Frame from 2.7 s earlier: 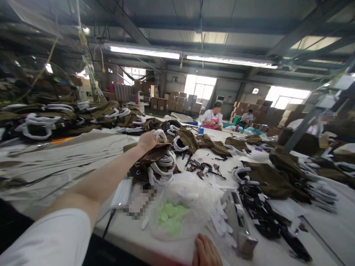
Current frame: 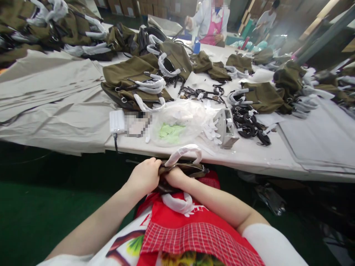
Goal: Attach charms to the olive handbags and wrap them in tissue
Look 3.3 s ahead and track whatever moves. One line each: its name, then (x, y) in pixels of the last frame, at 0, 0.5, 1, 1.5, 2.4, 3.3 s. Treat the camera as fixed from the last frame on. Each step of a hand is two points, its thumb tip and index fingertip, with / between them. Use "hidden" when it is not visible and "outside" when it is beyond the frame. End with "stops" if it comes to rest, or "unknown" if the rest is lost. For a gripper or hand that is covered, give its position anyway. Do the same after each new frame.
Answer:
olive handbag with white-wrapped handles: (177, 177) (165, 176) (162, 178) (171, 165) (156, 176) (162, 181)
left hand: (159, 172)/(162, 167) (155, 168)/(160, 165) (155, 165)/(158, 166) (155, 162)/(160, 162) (147, 169)/(155, 162) (150, 178)/(155, 174)
right hand: (162, 172)/(160, 177) (175, 167)/(174, 171) (164, 174)/(159, 172) unknown

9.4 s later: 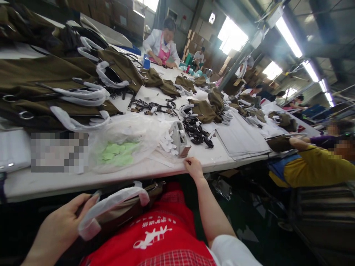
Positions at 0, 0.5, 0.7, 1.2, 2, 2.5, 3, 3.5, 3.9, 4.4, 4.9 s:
olive handbag with white-wrapped handles: (114, 214) (117, 214) (118, 213) (119, 212) (116, 214) (114, 223) (109, 222) (106, 225) stops
thin pale string loop: hidden hidden hidden hidden (212, 153) (132, 167) (117, 185) (99, 204) (84, 221) (87, 219) (91, 219)
right hand: (185, 162)/(184, 161) (185, 162)/(184, 161) (188, 160)/(187, 160) (185, 162)/(184, 161) (210, 153)/(209, 158) (133, 166)/(138, 172) (95, 199)/(81, 207) (99, 201)/(107, 205) (96, 222)/(96, 232) (99, 218)/(99, 227) (101, 218)/(101, 227)

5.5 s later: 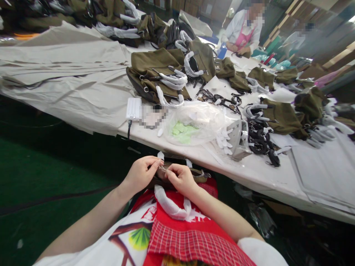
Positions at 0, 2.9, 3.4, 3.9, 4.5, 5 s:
olive handbag with white-wrapped handles: (169, 178) hidden (187, 181) (175, 179) stops
coiled black strap: hidden (279, 149) (248, 129) (194, 141) (191, 142) (194, 143)
left hand: (160, 162)/(164, 166) (276, 159)/(273, 155) (247, 141)/(239, 135) (180, 132)/(178, 134) (168, 152)/(165, 152) (170, 153)/(173, 150)

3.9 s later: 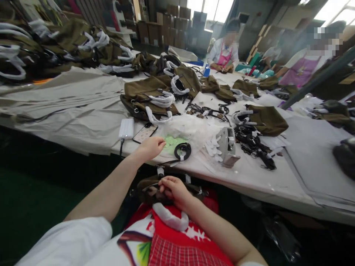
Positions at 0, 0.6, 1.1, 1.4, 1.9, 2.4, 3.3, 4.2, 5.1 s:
olive handbag with white-wrapped handles: (161, 192) (162, 194) (162, 192) (161, 192) (161, 191) (159, 190) (162, 192) (168, 188) (169, 189)
coiled black strap: (181, 152) (180, 153) (180, 154) (179, 154) (179, 155) (176, 155) (178, 155) (181, 154) (175, 191)
left hand: (166, 145)/(166, 147) (157, 165)/(156, 165) (156, 166)/(162, 163) (156, 169)/(162, 171) (158, 169)/(161, 170) (159, 171)/(157, 173) (160, 179)/(160, 183) (156, 176)/(160, 168) (158, 173)/(158, 176)
right hand: (162, 179)/(160, 185) (159, 178)/(158, 183) (160, 176)/(159, 181) (158, 176)/(156, 181) (159, 177)/(162, 175) (164, 174)/(165, 177) (161, 182)/(161, 184) (185, 167)/(181, 157) (183, 192)/(178, 186)

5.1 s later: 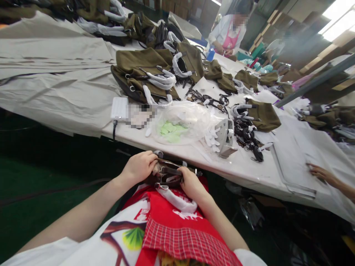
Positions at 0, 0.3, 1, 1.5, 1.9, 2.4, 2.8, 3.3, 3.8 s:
olive handbag with white-wrapped handles: (168, 176) (167, 176) (162, 175) (156, 168) (148, 159) (142, 171) (148, 169) (145, 181) (142, 175)
left hand: (157, 160)/(157, 162) (161, 164)/(160, 166) (153, 163)/(154, 165) (142, 152)/(142, 154) (130, 148)/(132, 150) (125, 166)/(134, 163) (124, 146)/(129, 146) (127, 185)/(131, 176) (118, 162)/(124, 161)
right hand: (181, 179)/(176, 173) (176, 176)/(174, 177) (164, 180)/(170, 184) (178, 185)/(173, 180) (174, 180)/(173, 180) (166, 189)/(165, 190) (161, 199)/(160, 193) (160, 206)/(161, 201) (162, 203)/(161, 201)

